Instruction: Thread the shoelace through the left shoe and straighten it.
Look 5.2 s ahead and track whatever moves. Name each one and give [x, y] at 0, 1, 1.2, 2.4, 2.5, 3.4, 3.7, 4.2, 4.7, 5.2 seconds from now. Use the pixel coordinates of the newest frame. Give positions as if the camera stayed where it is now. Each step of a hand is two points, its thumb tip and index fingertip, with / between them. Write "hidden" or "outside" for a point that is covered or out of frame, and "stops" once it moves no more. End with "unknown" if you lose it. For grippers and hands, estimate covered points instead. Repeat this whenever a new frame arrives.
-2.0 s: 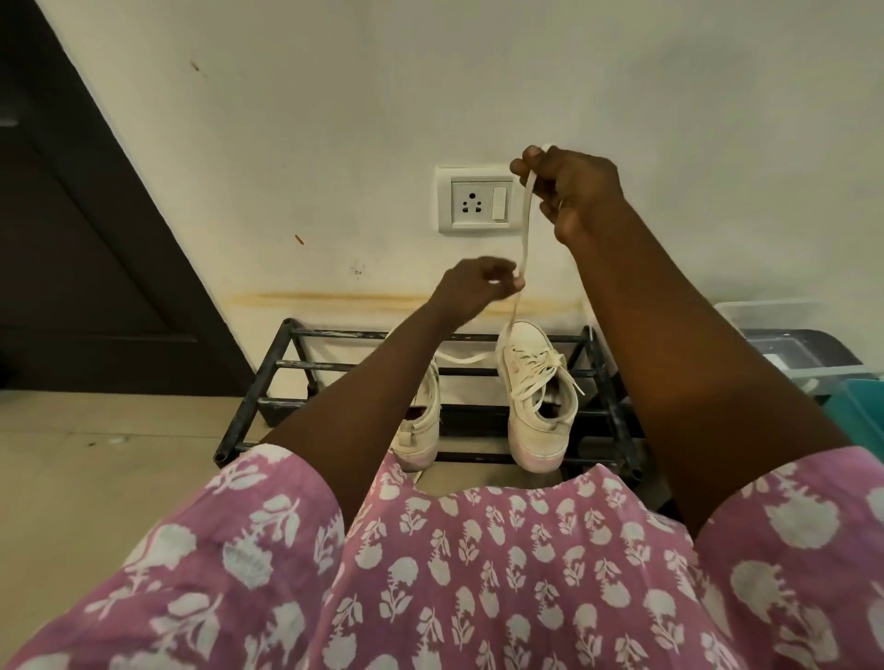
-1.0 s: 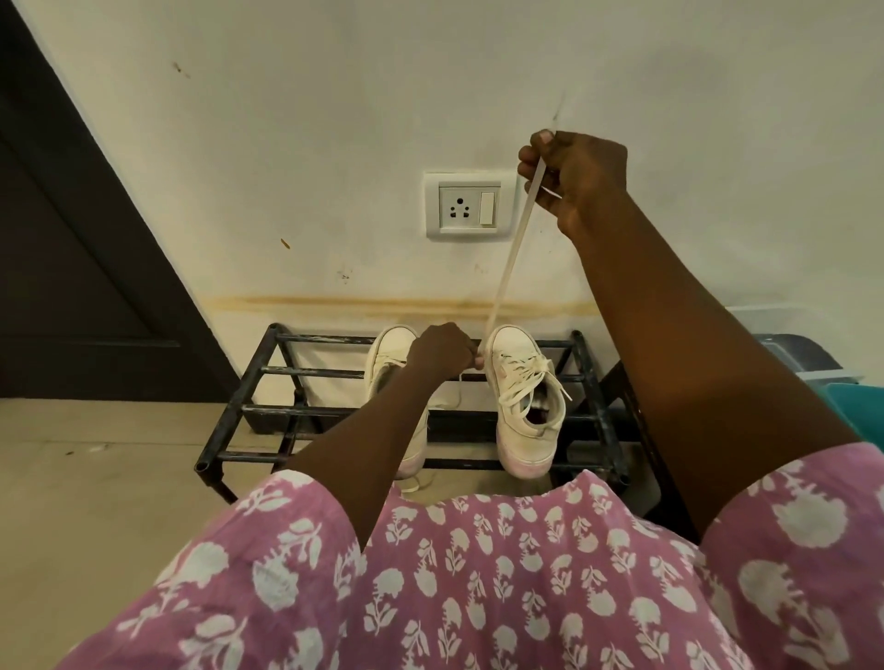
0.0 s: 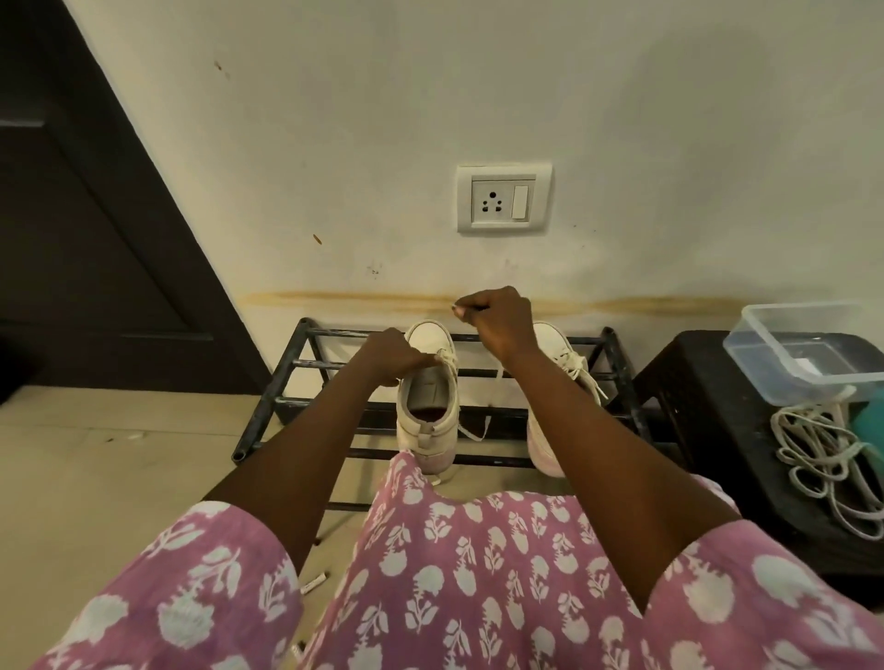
white shoelace: [497, 376] [405, 360] [402, 361] [393, 368] [375, 370] [410, 360] [405, 363] [348, 384] [378, 374] [390, 416]
left hand: [436, 357]/[407, 367] [390, 371]/[400, 370] [393, 369]/[403, 368] [386, 366]/[369, 379] [358, 372]/[336, 382] [406, 360]/[401, 359] [402, 365]/[398, 367] [294, 409]/[269, 418] [358, 366]/[355, 372] [410, 360]/[409, 373]
right hand: [456, 310]/[456, 304] [425, 350]/[420, 352] [423, 350]/[420, 353] [453, 377]/[453, 377] stops

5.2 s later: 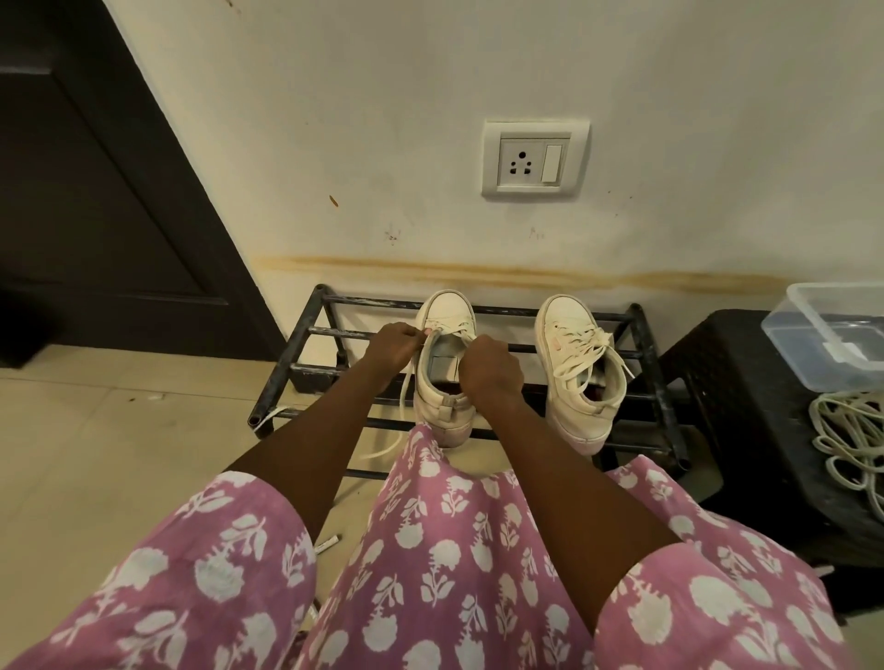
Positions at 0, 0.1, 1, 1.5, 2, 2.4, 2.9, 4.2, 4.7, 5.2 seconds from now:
white shoelace: [406, 387] [405, 387] [474, 341] [473, 342] [489, 343] [516, 315] [497, 331] [541, 288] [557, 288] [555, 283]
left hand: [428, 331]/[426, 344] [427, 332]/[426, 340] [418, 340]/[423, 354] [419, 344]/[422, 353] [444, 300]/[453, 297] [498, 289]/[503, 296] [505, 296]/[501, 298] [555, 262]/[551, 266] [556, 320]/[541, 306] [559, 250]/[566, 254]
right hand: [475, 349]/[476, 352] [475, 351]/[477, 352] [480, 335]/[479, 333] [493, 342]/[485, 346] [497, 317]/[489, 309] [521, 276]/[506, 275] [501, 286]/[495, 292] [571, 190]/[571, 183] [589, 170]/[580, 161] [576, 176]/[578, 167]

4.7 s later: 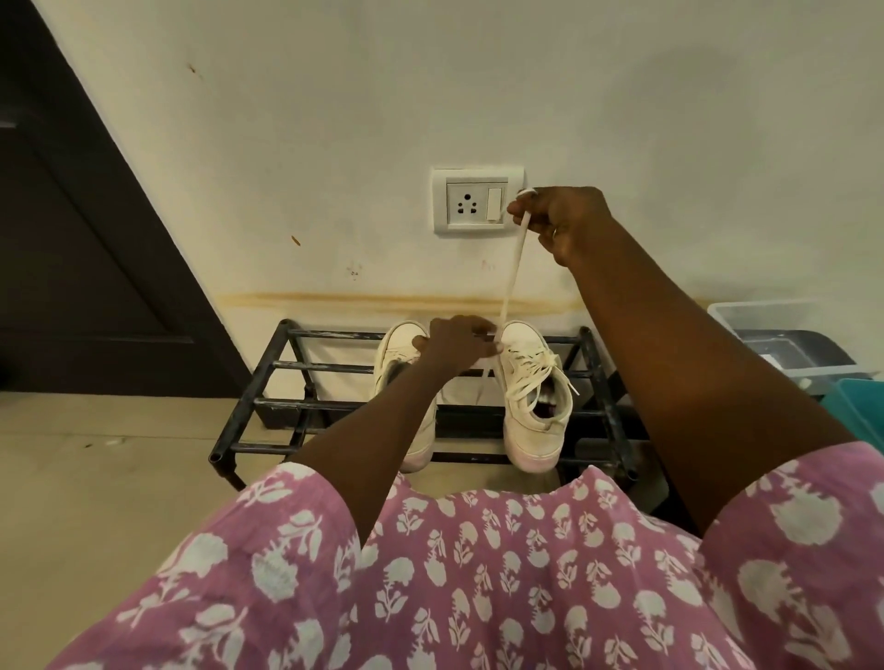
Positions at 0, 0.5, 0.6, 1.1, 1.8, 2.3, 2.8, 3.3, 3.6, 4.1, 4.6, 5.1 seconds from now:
white shoelace: [503, 315] [499, 311] [495, 317] [474, 343] [389, 360] [381, 362] [382, 364] [357, 350] [371, 370] [321, 393] [390, 359] [363, 372]
left hand: [505, 344]/[493, 332] [501, 280]/[509, 284] [499, 293]/[503, 296] [397, 345]/[374, 376] [377, 366]/[380, 374] [374, 365]/[378, 366] [382, 360]/[386, 368] [330, 348]/[347, 345] [369, 360]/[360, 371] [251, 400]/[248, 400] [392, 354]/[390, 354] [376, 369]/[371, 362]
right hand: [520, 211]/[511, 203] [510, 216]/[509, 209] [514, 215]/[511, 209] [477, 273]/[453, 273] [403, 354]/[398, 352] [403, 347]/[398, 348] [404, 354]/[400, 357] [417, 375]/[441, 373] [430, 379]/[439, 381] stops

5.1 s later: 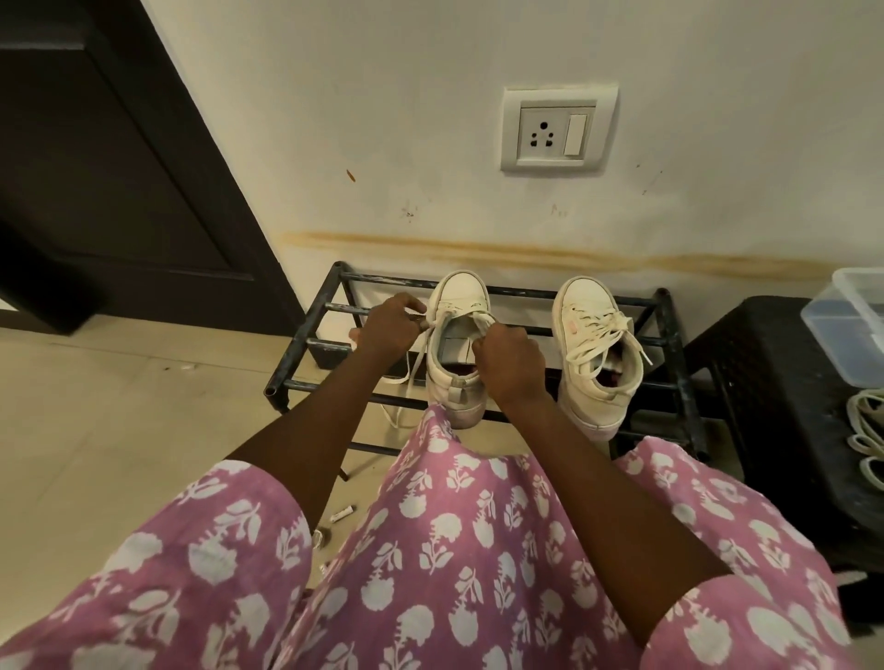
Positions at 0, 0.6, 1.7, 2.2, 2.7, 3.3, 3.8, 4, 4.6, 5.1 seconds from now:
white shoelace: [413, 321] [370, 345] [422, 361] [425, 345] [417, 330] [435, 271] [459, 260] [464, 246] [451, 260] [500, 250]
left hand: [427, 319]/[422, 311] [324, 366]/[309, 356] [427, 329]/[423, 325] [433, 320]/[431, 327] [421, 312]/[418, 320] [451, 204]/[459, 214] [462, 237]/[482, 230] [454, 241]/[466, 247] [358, 313]/[353, 319] [523, 209]/[530, 211]
right hand: [484, 335]/[490, 339] [486, 338]/[490, 343] [486, 339]/[490, 338] [485, 336]/[489, 339] [485, 336]/[489, 336] [434, 277]/[439, 283] [471, 202]/[469, 198] [492, 188]/[493, 185] [593, 166]/[595, 159] [520, 196]/[521, 184]

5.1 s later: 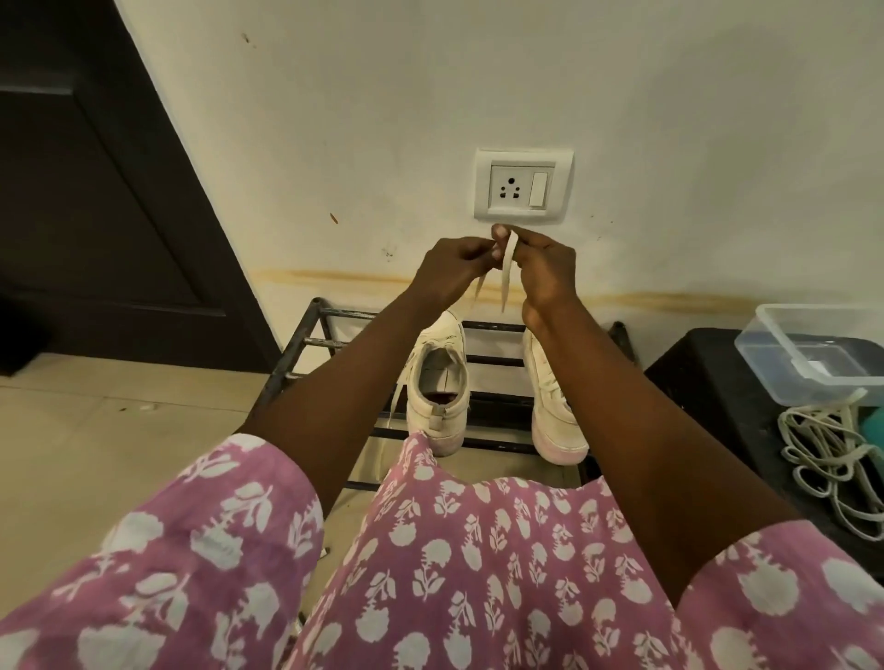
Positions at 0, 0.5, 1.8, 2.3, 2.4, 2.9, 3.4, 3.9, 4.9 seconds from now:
white shoelace: [478, 287] [433, 284] [435, 343] [448, 340] [453, 341] [466, 346] [477, 373] [470, 346] [572, 321]
left hand: [498, 252]/[503, 253] [421, 290]/[429, 291] [434, 342]/[439, 332] [444, 339]/[446, 336] [446, 340]/[448, 337] [461, 345]/[458, 342] [458, 345]/[451, 344] [457, 345]/[454, 348] [419, 324]/[418, 329]
right hand: [495, 241]/[495, 231] [499, 257]/[503, 253] [438, 372]/[443, 357] [456, 343]/[457, 354] [464, 344]/[459, 359] [472, 357]/[468, 355] [476, 345]/[463, 348] [478, 362]/[469, 345] [745, 256]/[734, 233]

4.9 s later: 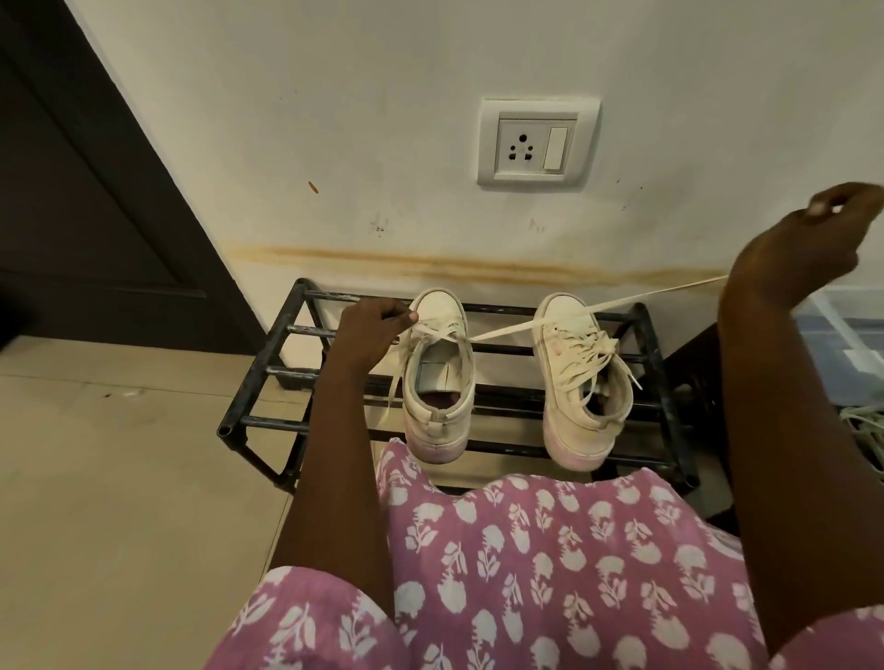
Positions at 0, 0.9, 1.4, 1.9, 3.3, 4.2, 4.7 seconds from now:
white shoelace: [594, 309] [526, 334] [581, 332] [578, 303] [399, 294] [463, 203] [482, 229]
left hand: [414, 312]/[413, 317] [425, 309]/[427, 313] [438, 322]/[451, 323] [429, 328]/[438, 325] [385, 280]/[399, 277] [437, 228]/[445, 245] [384, 273]/[399, 287]
right hand: [819, 231]/[813, 202] [584, 311]/[576, 321] [699, 295]/[715, 294] [690, 244]/[671, 247] [395, 321]/[406, 309] [506, 114]/[498, 101] [619, 152]/[613, 148]

